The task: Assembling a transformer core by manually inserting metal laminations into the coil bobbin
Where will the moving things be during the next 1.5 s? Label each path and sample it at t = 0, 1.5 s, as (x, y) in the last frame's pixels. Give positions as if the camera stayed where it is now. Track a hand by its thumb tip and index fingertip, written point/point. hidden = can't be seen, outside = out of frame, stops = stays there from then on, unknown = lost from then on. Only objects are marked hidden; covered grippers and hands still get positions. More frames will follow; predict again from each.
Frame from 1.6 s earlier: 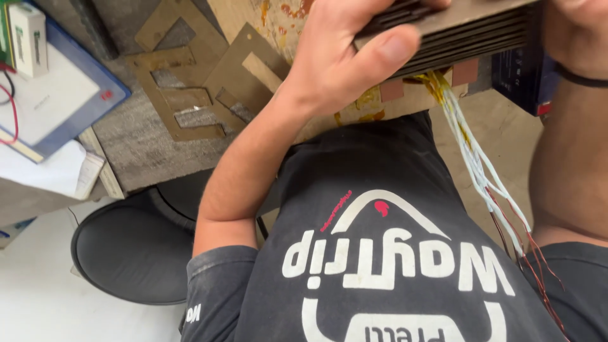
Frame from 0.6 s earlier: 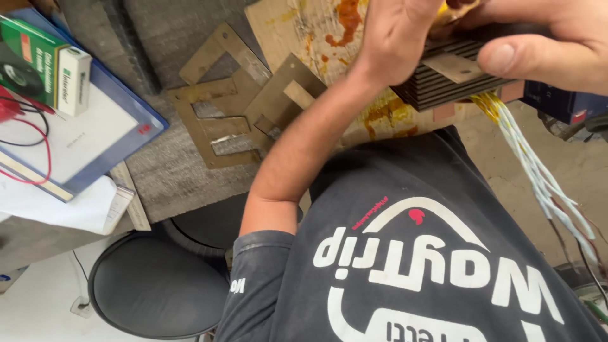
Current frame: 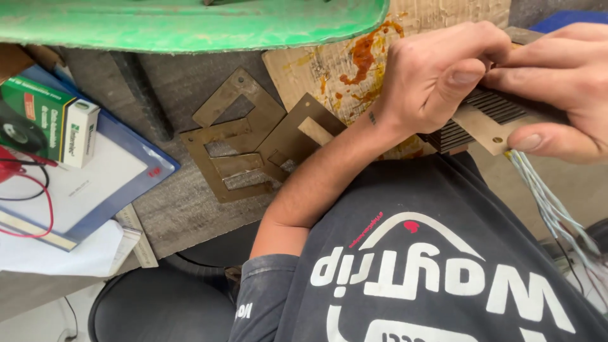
E-shaped metal lamination: (499, 128) (491, 117)
left hand: (470, 69)/(506, 64) (464, 72)/(509, 42)
right hand: (521, 147)/(481, 74) (487, 135)/(479, 66)

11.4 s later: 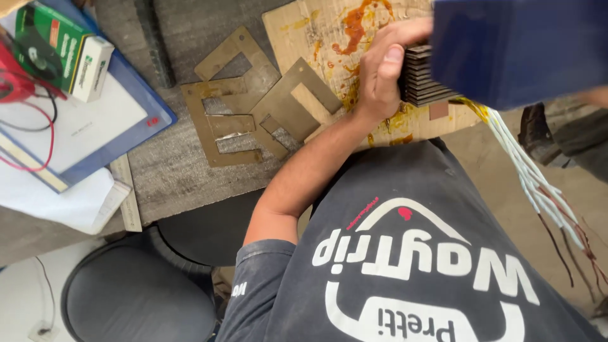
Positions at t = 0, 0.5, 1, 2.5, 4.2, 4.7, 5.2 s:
transformer core with coil and wires: (429, 74) (419, 75) (412, 82) (464, 64) (464, 71) (462, 91) (459, 75)
dark blue battery block: hidden hidden (494, 59) (600, 43) (545, 32) stops
left hand: (395, 51)/(438, 34) (392, 50)/(430, 34) (394, 48)/(423, 32) (452, 42)/(468, 33) (440, 100)/(429, 46) (441, 100)/(431, 47) (325, 127)/(293, 77)

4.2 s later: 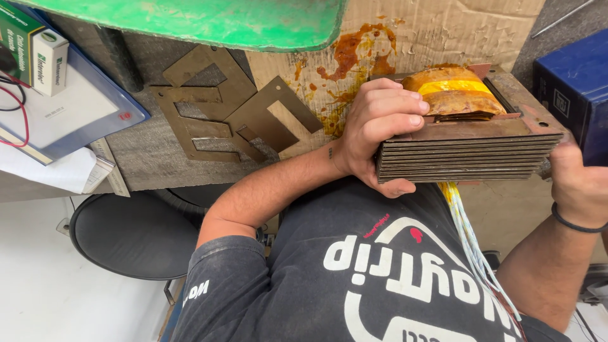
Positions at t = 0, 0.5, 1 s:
transformer core with coil and wires: (464, 128) (468, 122) (471, 104)
left hand: (410, 188)/(416, 124) (410, 190)/(417, 126) (306, 146)/(270, 103)

